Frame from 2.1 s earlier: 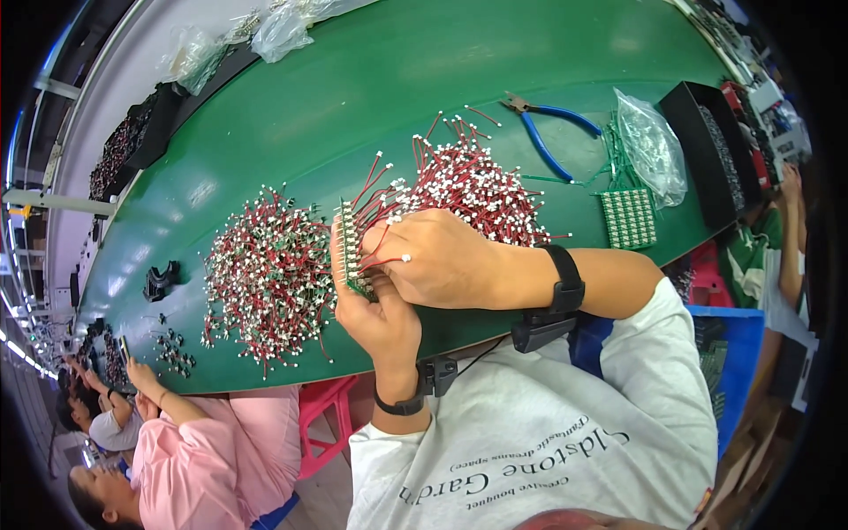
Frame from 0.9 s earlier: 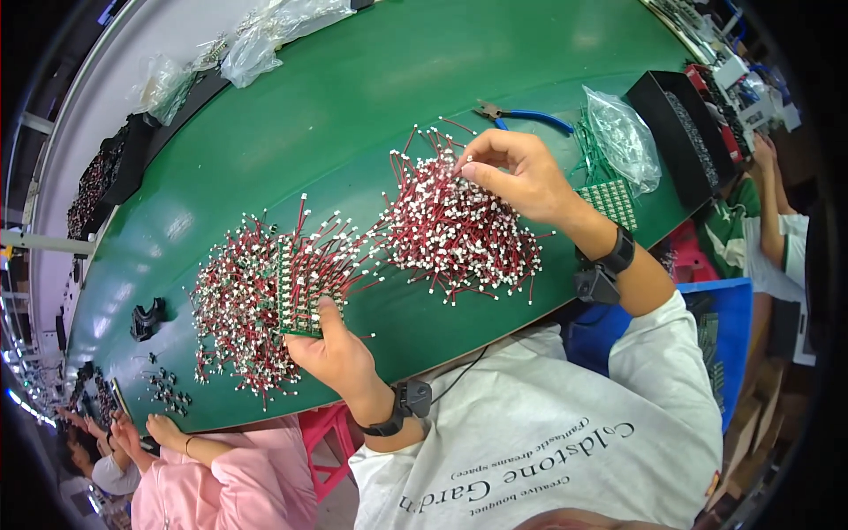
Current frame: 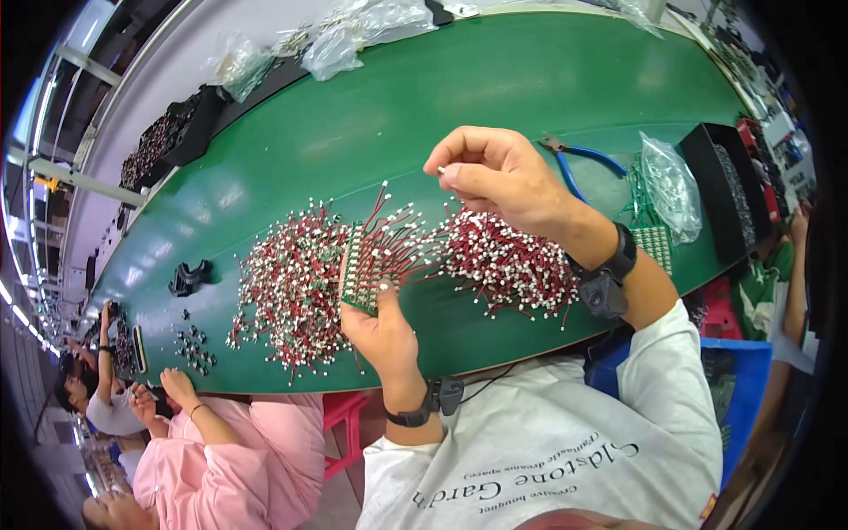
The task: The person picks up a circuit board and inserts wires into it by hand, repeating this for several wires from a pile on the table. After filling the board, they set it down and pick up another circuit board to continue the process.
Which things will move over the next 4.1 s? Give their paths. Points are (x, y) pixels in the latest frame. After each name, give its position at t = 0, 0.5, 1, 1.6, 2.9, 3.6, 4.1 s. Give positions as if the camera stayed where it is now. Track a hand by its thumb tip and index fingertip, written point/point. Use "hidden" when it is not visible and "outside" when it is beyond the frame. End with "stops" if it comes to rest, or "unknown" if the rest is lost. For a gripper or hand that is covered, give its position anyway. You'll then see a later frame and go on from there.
green circuit board with wires: (364, 270) (379, 251) (382, 255) (388, 252) (394, 252) (349, 269) (353, 269)
red wire with white connectors: (444, 174) (411, 269) (404, 262) (412, 257) (431, 259) hidden hidden
left hand: (384, 279)/(367, 262) (398, 261)/(383, 244) (409, 262)/(386, 241) (414, 261)/(385, 238) (419, 271)/(380, 232) (371, 279)/(343, 258) (372, 279)/(337, 254)
right hand: (443, 171)/(430, 173) (425, 258)/(419, 255) (422, 269)/(404, 256) (420, 272)/(414, 260) (429, 272)/(430, 262) (466, 260)/(464, 245) (438, 223)/(439, 224)

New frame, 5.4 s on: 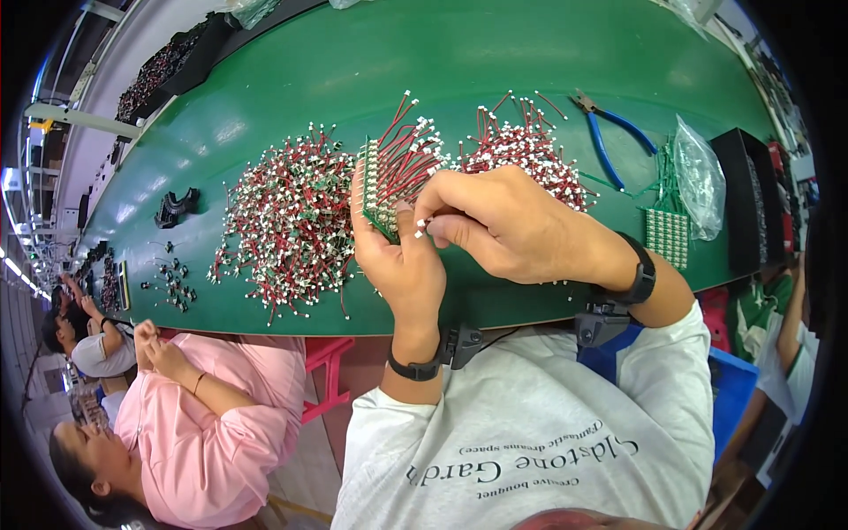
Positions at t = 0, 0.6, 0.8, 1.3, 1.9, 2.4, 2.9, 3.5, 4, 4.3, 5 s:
green circuit board with wires: (379, 193) (399, 189) (400, 187) (402, 183) (399, 182) (378, 198) (396, 190) (406, 189) (367, 193) (359, 194) (386, 187)
small bunch of red wires: (423, 228) (430, 194) (435, 192) (440, 198) (430, 195) (435, 192) (436, 196) (443, 194) (428, 177) (421, 194) (426, 185)
left hand: (411, 202)/(388, 178) (434, 202)/(386, 165) (438, 200)/(405, 175) (445, 201)/(385, 161) (422, 207)/(390, 164) (396, 202)/(383, 177) (433, 206)/(411, 178) (434, 213)/(393, 166) (395, 207)/(370, 178) (387, 209)/(359, 182) (429, 206)/(395, 179)
right hand: (441, 233)/(426, 220) (433, 222)/(427, 204) (432, 224)/(425, 212) (438, 223)/(431, 212) (432, 212)/(426, 203) (446, 186)/(435, 179) (434, 202)/(433, 192) (444, 202)/(438, 192) (439, 179)/(425, 169) (438, 191)/(421, 182) (425, 217)/(419, 204)

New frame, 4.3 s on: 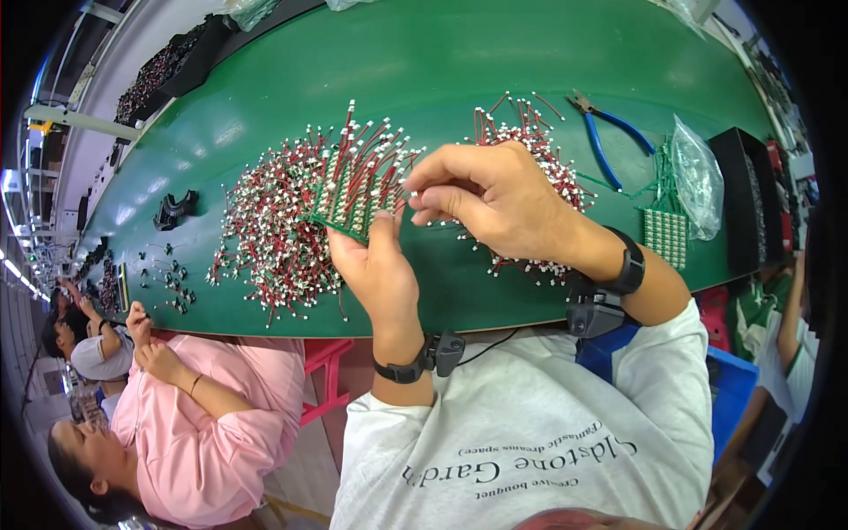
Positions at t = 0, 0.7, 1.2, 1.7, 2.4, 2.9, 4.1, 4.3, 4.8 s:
green circuit board with wires: (355, 196) (382, 189) (389, 187) (392, 185) (346, 204) (341, 208) (380, 185) stops
small bunch of red wires: (416, 196) (421, 187) (431, 188) (435, 195) hidden hidden hidden hidden hidden
small bunch of red wires: hidden hidden hidden hidden (487, 139) (486, 122) (446, 131) (435, 195) (424, 187)
left hand: (384, 211)/(355, 184) (425, 208)/(391, 181) (430, 210)/(399, 177) (429, 218)/(388, 175) (370, 230)/(337, 197) (368, 231)/(334, 200) (404, 208)/(371, 169) (410, 205)/(378, 168) (422, 203)/(395, 174)
right hand: (433, 192)/(416, 183) (420, 219)/(415, 206) (427, 214)/(420, 200) (433, 224)/(428, 209) (487, 155)/(488, 139) (482, 125)/(480, 129) (439, 154)/(420, 164) (442, 185)/(425, 190) (427, 213)/(417, 197)

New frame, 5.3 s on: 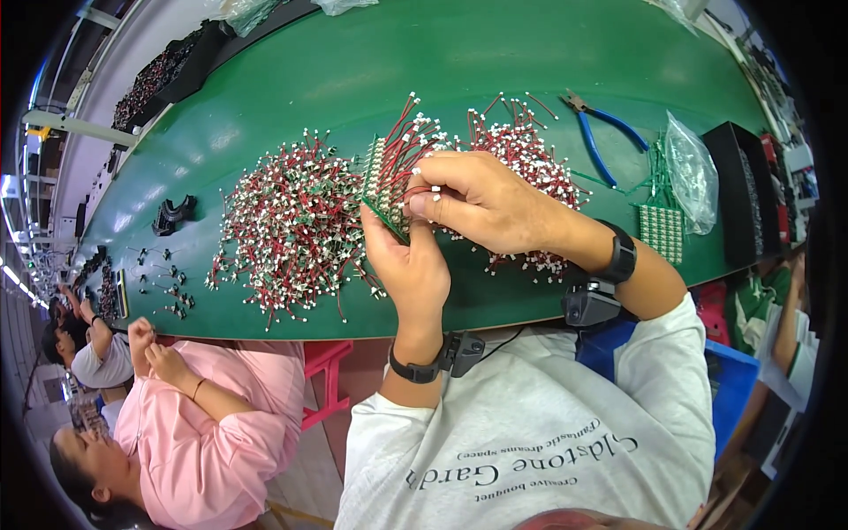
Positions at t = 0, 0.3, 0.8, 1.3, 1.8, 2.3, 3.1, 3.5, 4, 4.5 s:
left hand: (420, 201)/(398, 178) (424, 202)/(402, 179) (426, 204)/(405, 179) (436, 205)/(415, 175) (429, 213)/(380, 170) (410, 214)/(389, 184) (419, 211)/(390, 187) (427, 212)/(384, 183) (422, 208)/(389, 185) (432, 212)/(361, 177)
right hand: (422, 209)/(422, 200) (428, 217)/(427, 205) (427, 216)/(426, 206) (436, 217)/(428, 205) (433, 223)/(422, 211) (422, 221)/(414, 195) (416, 230)/(411, 219) (420, 235)/(417, 222) (424, 232)/(416, 216) (425, 234)/(416, 224)

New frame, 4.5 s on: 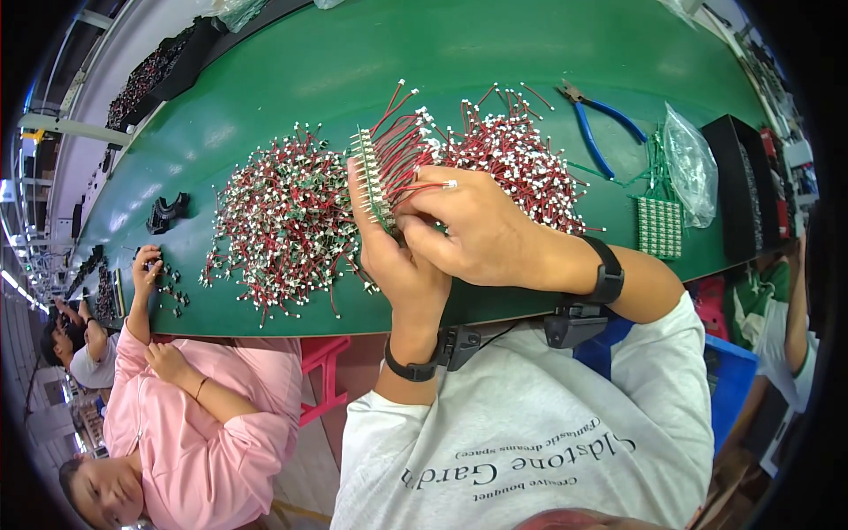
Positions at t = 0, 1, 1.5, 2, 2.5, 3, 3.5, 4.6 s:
green circuit board with wires: (375, 184) (342, 197) (345, 193) (339, 197) (346, 195) (352, 193) (374, 189) (380, 188)
small bunch of red wires: hidden (459, 116) (459, 126) (457, 88) (435, 105) (410, 195) (411, 181) (410, 184)
left hand: (423, 205)/(351, 170) (370, 223)/(331, 189) (371, 218)/(337, 188) (368, 215)/(335, 190) (375, 220)/(339, 186) (381, 218)/(349, 175) (356, 219)/(360, 169) (356, 213)/(374, 171)
right hand: (416, 227)/(407, 218) (469, 121)/(476, 121) (464, 138)/(475, 126) (464, 100)/(459, 96) (443, 119)/(427, 116) (420, 202)/(419, 191) (417, 206)/(416, 192) (420, 200)/(421, 186)

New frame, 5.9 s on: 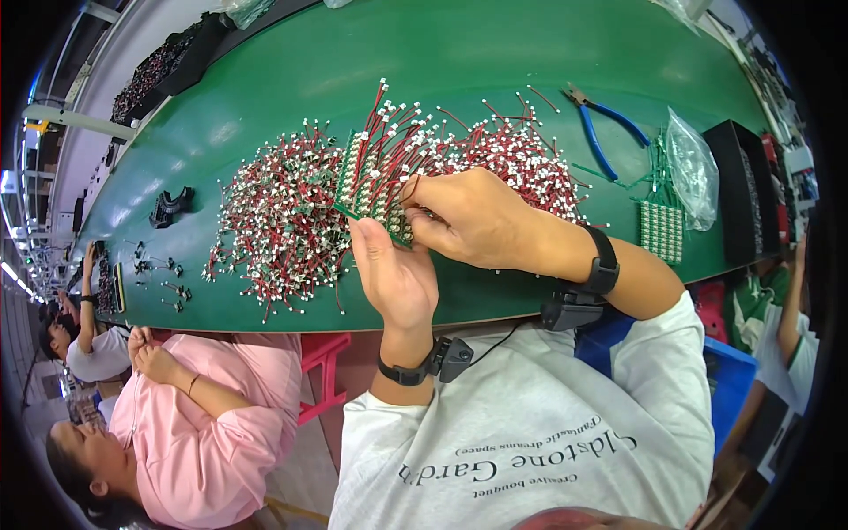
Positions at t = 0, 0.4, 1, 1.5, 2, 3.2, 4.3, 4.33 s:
green circuit board with wires: (376, 192) (381, 190) (394, 186) (366, 191) (351, 192) (385, 190) stops
small bunch of red wires: (411, 189) (415, 190) (430, 185) (415, 189) (401, 211) (417, 190) (414, 202) (415, 202)
left hand: (351, 223)/(372, 174) (367, 222)/(376, 173) (370, 229)/(385, 173) (338, 220)/(355, 177) (326, 227)/(338, 182) (357, 248)/(376, 176) (374, 220)/(388, 180) (375, 220)/(387, 180)
right hand: (418, 219)/(414, 207) (420, 221)/(413, 208) (440, 213)/(441, 207) (425, 190)/(421, 183) (416, 216)/(408, 204) (428, 225)/(433, 212) stops

